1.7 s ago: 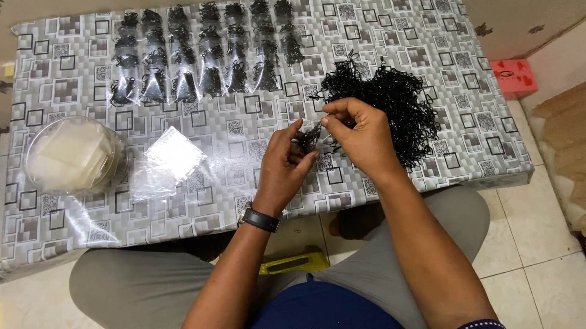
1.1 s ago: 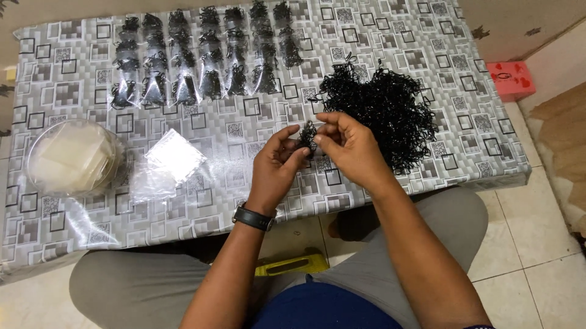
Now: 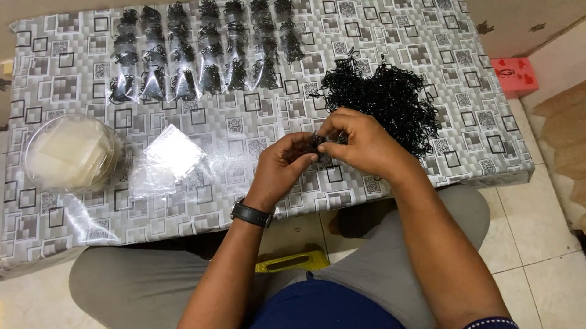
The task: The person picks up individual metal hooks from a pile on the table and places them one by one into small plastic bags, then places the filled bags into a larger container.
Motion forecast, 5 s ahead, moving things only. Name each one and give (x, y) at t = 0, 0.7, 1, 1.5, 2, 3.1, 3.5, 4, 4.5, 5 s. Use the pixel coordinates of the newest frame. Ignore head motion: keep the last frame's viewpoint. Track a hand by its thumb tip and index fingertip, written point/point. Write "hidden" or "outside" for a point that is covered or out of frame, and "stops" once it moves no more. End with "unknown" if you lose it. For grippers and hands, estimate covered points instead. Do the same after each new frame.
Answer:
small clear bag filled with black hooks: (314, 143) (313, 145) (313, 145) (315, 147) (307, 135) (296, 70) (290, 72) stops
pile of black hooks: (382, 105) (382, 105) (382, 105) (382, 105) (382, 105) (382, 105) (382, 105) (380, 114) stops
left hand: (316, 156)/(313, 134) (316, 159)/(314, 136) (316, 159)/(313, 137) (316, 155)/(314, 140) (307, 143)/(300, 128) (295, 141)/(282, 115) (294, 140)/(285, 116) (296, 142)/(290, 118) (295, 141)/(291, 119) (299, 142)/(295, 122)
right hand: (323, 149)/(321, 139) (314, 150)/(319, 146) (323, 137)/(326, 135) (326, 142)/(326, 136) (325, 142)/(320, 131) (305, 72)/(309, 66) (307, 70)/(311, 67) (338, 83)/(341, 67) (344, 85)/(342, 80) (389, 101)/(377, 83)

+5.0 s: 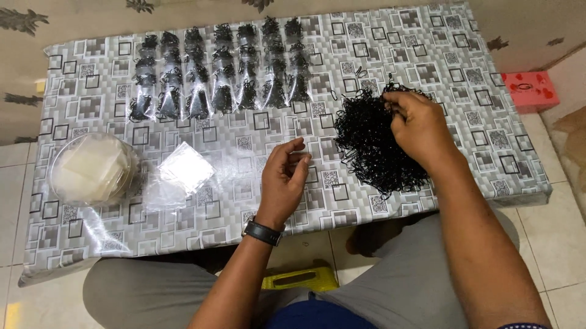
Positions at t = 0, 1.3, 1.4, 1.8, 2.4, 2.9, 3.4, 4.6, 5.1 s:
left hand: (305, 160)/(301, 140) (309, 162)/(308, 142) (309, 162)/(308, 143) (308, 162)/(308, 144) (310, 163)/(310, 146) (309, 162)/(310, 146) (310, 162)/(312, 148) stops
right hand: (396, 120)/(383, 102) (365, 110)/(361, 104) (369, 106)/(368, 99) (394, 113)/(381, 108) (358, 107)/(357, 104) (381, 103)/(381, 103) (379, 125)/(383, 111) (383, 108)/(385, 98) (400, 110)/(392, 102)

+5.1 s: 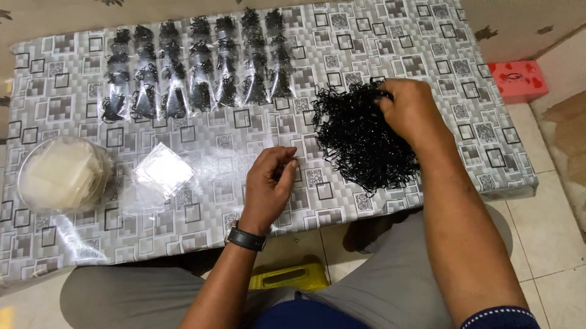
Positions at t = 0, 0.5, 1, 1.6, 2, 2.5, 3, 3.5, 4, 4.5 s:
left hand: (292, 163)/(295, 150) (292, 162)/(295, 150) (292, 161)/(295, 150) (293, 162)/(296, 150) (294, 162)/(298, 151) (364, 301)/(398, 256) unknown
right hand: (383, 105)/(376, 96) (346, 122)/(345, 107) (384, 115)/(378, 103) (392, 143)/(386, 134) (380, 121)/(381, 105) (370, 92)/(382, 78) (378, 93)/(378, 87) (365, 86)/(366, 82) (379, 93)/(376, 91) (333, 95)/(343, 75)

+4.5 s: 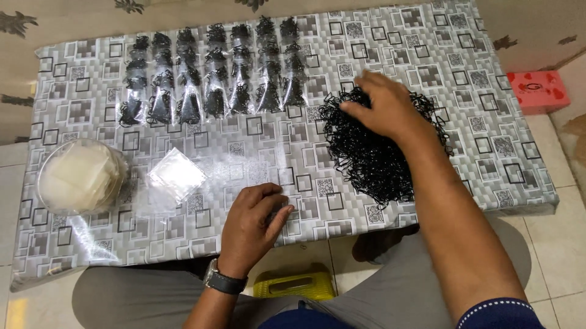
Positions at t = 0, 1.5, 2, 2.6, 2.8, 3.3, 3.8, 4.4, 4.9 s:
small clear plastic bag: hidden hidden (169, 172) (143, 190) (198, 189) (323, 180) (323, 181) (325, 166) (315, 157)
pile of black hooks: (384, 143) (389, 136) stops
left hand: (290, 207)/(285, 200) (230, 193)/(221, 179) (174, 185)/(172, 184) (143, 179)/(141, 173) (198, 182)/(202, 168) (320, 176)/(315, 164) (317, 176)/(314, 168) (200, 187)/(182, 169) (280, 172)/(266, 143)
right hand: (347, 106)/(358, 85) (351, 206)/(364, 137) (345, 173)/(351, 132) (320, 177)/(319, 144) (309, 184)/(305, 155) (328, 168)/(325, 173) (332, 170)/(330, 163) (332, 168)/(331, 161) (336, 161)/(327, 153)

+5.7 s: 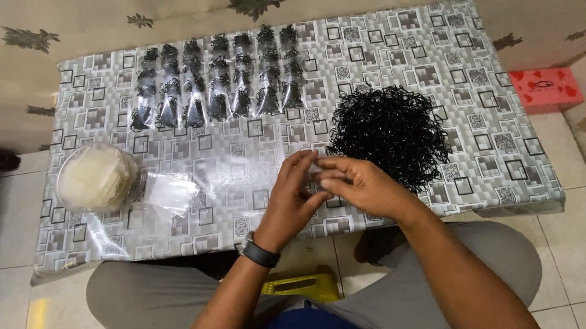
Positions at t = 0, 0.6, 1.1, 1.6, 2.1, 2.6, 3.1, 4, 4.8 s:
small clear plastic bag: (312, 175) (293, 171) (296, 172) (302, 172) (299, 171) (303, 172) stops
left hand: (329, 191)/(314, 148) (308, 174)/(292, 149) (310, 177)/(294, 150) (313, 181)/(298, 152) (310, 180)/(294, 152) (314, 181)/(299, 152) (313, 180)/(298, 152) (311, 181)/(297, 152) (321, 187)/(302, 152)
right hand: (328, 183)/(314, 164) (355, 158)/(354, 141) (350, 147)/(346, 143) (326, 157)/(321, 158) (355, 155)/(353, 147) (331, 153)/(327, 150) (321, 157)/(317, 158) (351, 141)/(349, 137) (320, 157)/(319, 145)

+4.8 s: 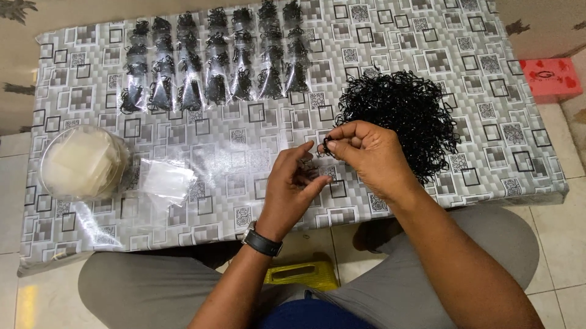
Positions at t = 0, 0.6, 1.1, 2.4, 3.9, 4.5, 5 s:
small clear plastic bag: (309, 165) (313, 164) (308, 162) (310, 165) (283, 156) (289, 159) (291, 157)
left hand: (329, 178)/(309, 141) (324, 175)/(309, 141) (324, 173)/(302, 138) (316, 175)/(310, 144) (289, 165)/(271, 137) (295, 167)/(280, 139) (296, 168)/(282, 138)
right hand: (329, 146)/(328, 134) (332, 148)/(325, 145) (325, 152)/(318, 146) (370, 133)/(366, 128) (341, 160)/(342, 144) (394, 118)/(390, 117) (384, 155)/(383, 140)

